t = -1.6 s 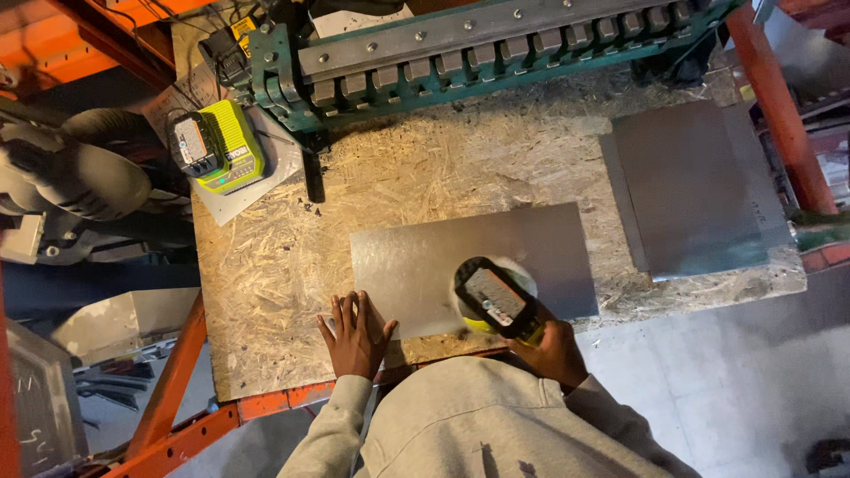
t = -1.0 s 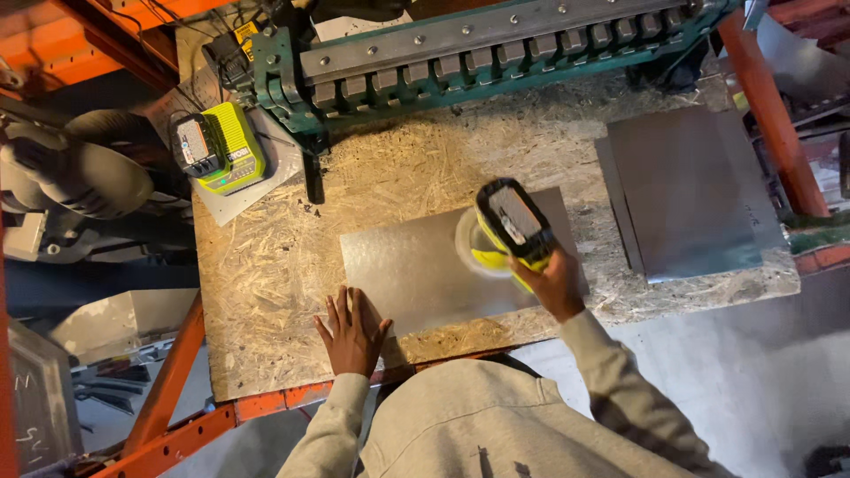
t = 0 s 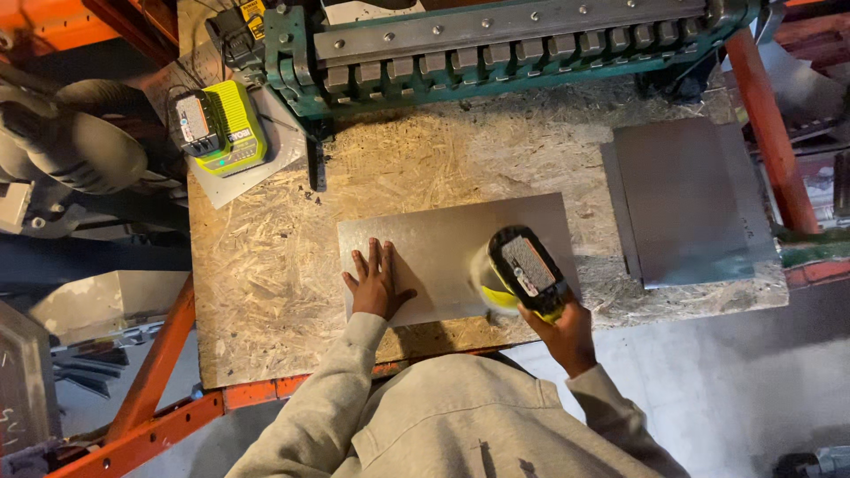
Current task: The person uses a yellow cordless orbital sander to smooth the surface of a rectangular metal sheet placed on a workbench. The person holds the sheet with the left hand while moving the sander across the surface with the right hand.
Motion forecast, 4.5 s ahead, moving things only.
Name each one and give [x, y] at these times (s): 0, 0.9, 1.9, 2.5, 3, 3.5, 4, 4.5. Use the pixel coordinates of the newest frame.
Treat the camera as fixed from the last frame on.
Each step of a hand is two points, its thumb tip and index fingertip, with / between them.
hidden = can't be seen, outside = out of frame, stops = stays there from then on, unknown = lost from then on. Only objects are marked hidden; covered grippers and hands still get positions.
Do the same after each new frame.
yellow cordless orbital sander: [521, 274] [557, 195] [583, 276] [531, 257] [493, 208] [511, 253] [472, 281] [448, 232]
left hand: [414, 298]/[386, 243] [414, 295]/[385, 241] [417, 292]/[383, 241] [414, 295]/[386, 244] [418, 293]/[385, 242] [417, 294]/[384, 242] [409, 288]/[383, 239] [381, 312]/[372, 252]
right hand: [518, 310]/[539, 295] [551, 214]/[569, 215] [571, 296]/[593, 289] [524, 282]/[547, 273] [490, 231]/[509, 224] [501, 285]/[526, 266] [475, 316]/[493, 295] [447, 264]/[469, 252]

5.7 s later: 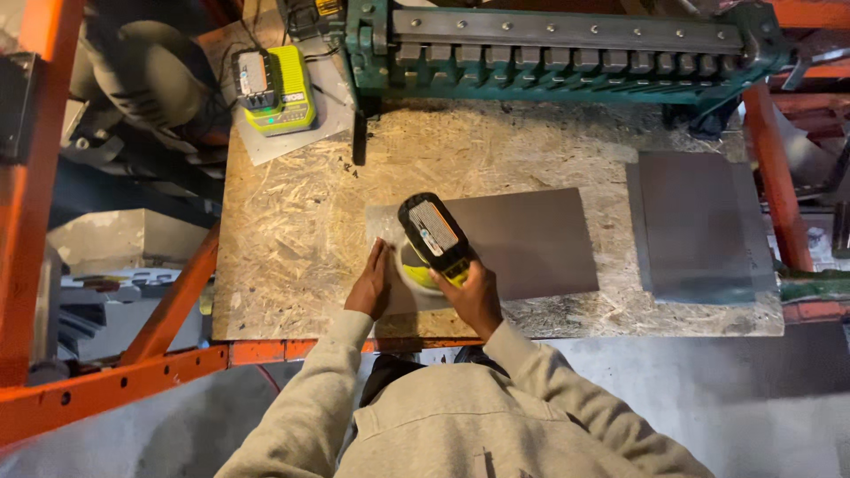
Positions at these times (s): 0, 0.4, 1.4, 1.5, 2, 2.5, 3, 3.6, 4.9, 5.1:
yellow cordless orbital sander: [432, 244] [411, 223] [396, 248] [393, 256] [424, 258] [431, 209] [446, 204] [472, 250] [522, 252] [529, 273]
rectangular metal sheet: [482, 250] [480, 245] [477, 245] [476, 244] [484, 242] [489, 242] [489, 248] [495, 255] [493, 265] [493, 265]
left hand: [388, 288]/[388, 246] [373, 298]/[356, 268] [369, 301]/[348, 275] [359, 301]/[345, 279] [358, 301]/[356, 280] [379, 312]/[383, 285] [395, 298]/[385, 286] [405, 294]/[386, 266] [418, 294]/[395, 260] [417, 293]/[394, 260]
right hand: [430, 274]/[454, 265] [410, 250]/[435, 243] [398, 279]/[422, 271] [397, 285]/[418, 278] [422, 288]/[448, 282] [429, 233]/[446, 218] [445, 235]/[465, 220] [472, 285]/[491, 265] [517, 285]/[537, 268] [525, 306]/[543, 291]

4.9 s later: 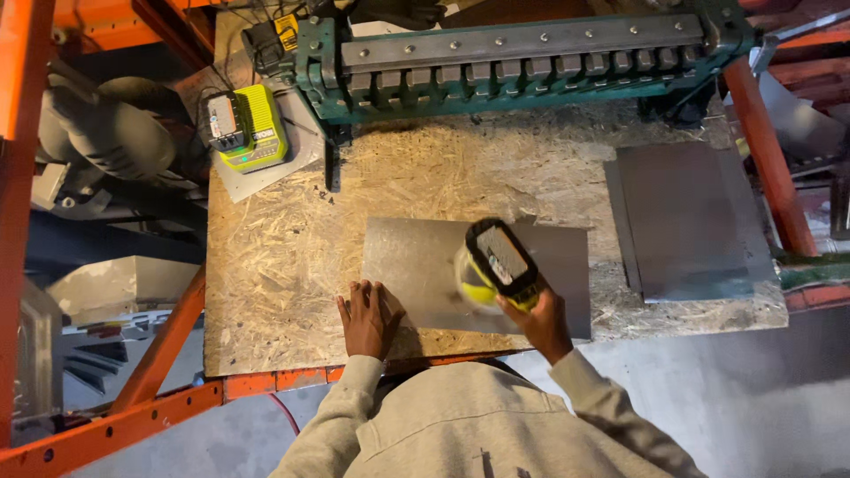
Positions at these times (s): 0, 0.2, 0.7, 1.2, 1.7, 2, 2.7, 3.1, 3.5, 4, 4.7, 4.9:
yellow cordless orbital sander: [497, 266] [505, 286] [550, 266] [517, 230] [521, 294] [552, 286] [591, 224] [601, 280] [592, 295] [555, 256] [555, 219] [551, 244]
rectangular metal sheet: [475, 278] [476, 278] [475, 274] [471, 272] [470, 271] [469, 270] [468, 271] [466, 269] [464, 266] stops
right hand: [493, 300]/[514, 280] [502, 321]/[521, 303] [539, 291]/[560, 280] [515, 250]/[528, 247] [518, 330]/[535, 309] [550, 318]/[569, 306] [586, 234]/[605, 241] [587, 305]/[609, 297] [578, 322]/[601, 318] [546, 279]/[567, 272] [545, 242]/[564, 242] [538, 268]/[556, 258]

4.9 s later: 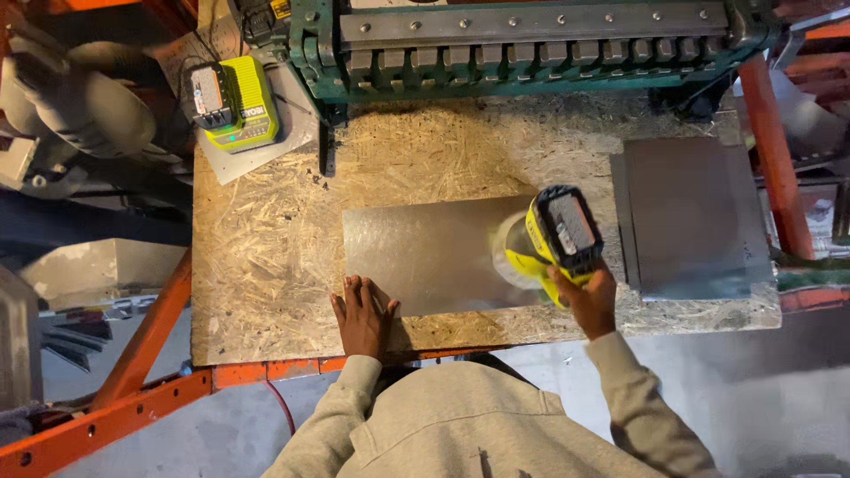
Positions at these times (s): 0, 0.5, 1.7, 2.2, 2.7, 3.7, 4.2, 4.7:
yellow cordless orbital sander: [555, 242] [512, 264] [504, 260] [452, 247] [484, 215] [420, 250] [466, 230] [437, 287]
rectangular metal sheet: [460, 255] [459, 258] [459, 258] [462, 262] [463, 260] [468, 269] [463, 269] [462, 275]
left hand: [398, 300]/[366, 279] [395, 301]/[365, 279] [393, 298]/[362, 276] [392, 300]/[363, 277] [394, 301]/[362, 275] [369, 304]/[365, 276] [383, 310]/[363, 275] [380, 309]/[362, 277]
right hand: [540, 266]/[559, 256] [510, 298]/[526, 280] [499, 296]/[522, 279] [447, 287]/[463, 266] [479, 246]/[494, 232] [425, 283]/[442, 267] [464, 265]/[488, 251] [434, 320]/[456, 296]

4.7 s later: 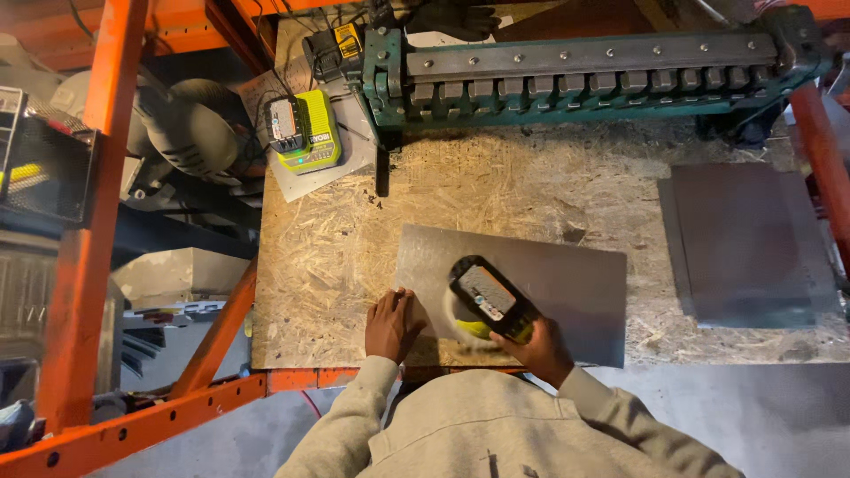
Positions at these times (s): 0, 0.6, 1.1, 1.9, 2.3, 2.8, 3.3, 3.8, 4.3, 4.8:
yellow cordless orbital sander: [487, 301] [462, 237] [508, 279] [443, 268] [487, 270] [457, 298] [444, 285] [440, 308] [450, 258] [419, 274]
left hand: [427, 324]/[411, 292] [427, 338]/[408, 299] [434, 346]/[406, 307] [440, 355]/[414, 322] [441, 347]/[420, 315] [389, 349]/[378, 318] [403, 359]/[394, 331] [397, 368]/[390, 339] [418, 366]/[401, 338] [416, 366]/[408, 337]
right hand: [485, 333]/[506, 312] [466, 272]/[483, 263] [509, 313]/[538, 299] [444, 301]/[478, 287] [490, 304]/[515, 290] [456, 334]/[489, 324] [447, 316]/[473, 311] [455, 337]/[478, 327] [449, 284]/[469, 273] [432, 311]/[453, 292]

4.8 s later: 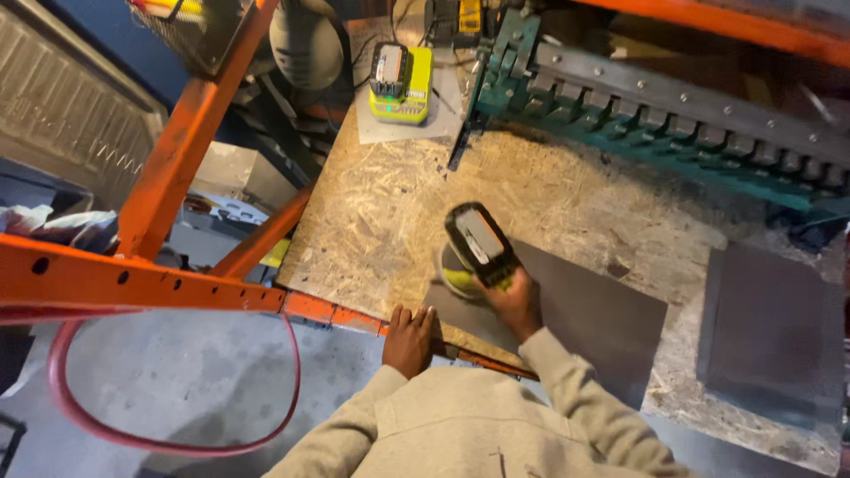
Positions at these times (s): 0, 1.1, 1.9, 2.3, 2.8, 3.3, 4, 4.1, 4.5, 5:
yellow cordless orbital sander: [477, 250] [513, 272] [561, 291] [594, 276] [569, 271] [584, 297] [621, 291] [628, 289] [596, 272] [589, 272]
rectangular metal sheet: [545, 313] [546, 316] [550, 321] [551, 321] [554, 311] [559, 306] [568, 287] stops
left hand: [432, 336]/[433, 308] [430, 322]/[432, 304] [474, 354]/[479, 309] [489, 354]/[483, 302] [495, 344]/[485, 292] [500, 339]/[490, 284] [513, 324]/[500, 267] [513, 323]/[501, 266] [513, 317]/[504, 261] [504, 315]/[499, 261]
right hand: [478, 287]/[501, 278] [503, 300]/[525, 297] [553, 322]/[578, 321] [587, 307]/[607, 298] [565, 303]/[585, 293] [578, 329]/[596, 317] [614, 320]/[633, 313] [618, 317]/[637, 308] [592, 304]/[611, 293] [582, 306]/[601, 297]

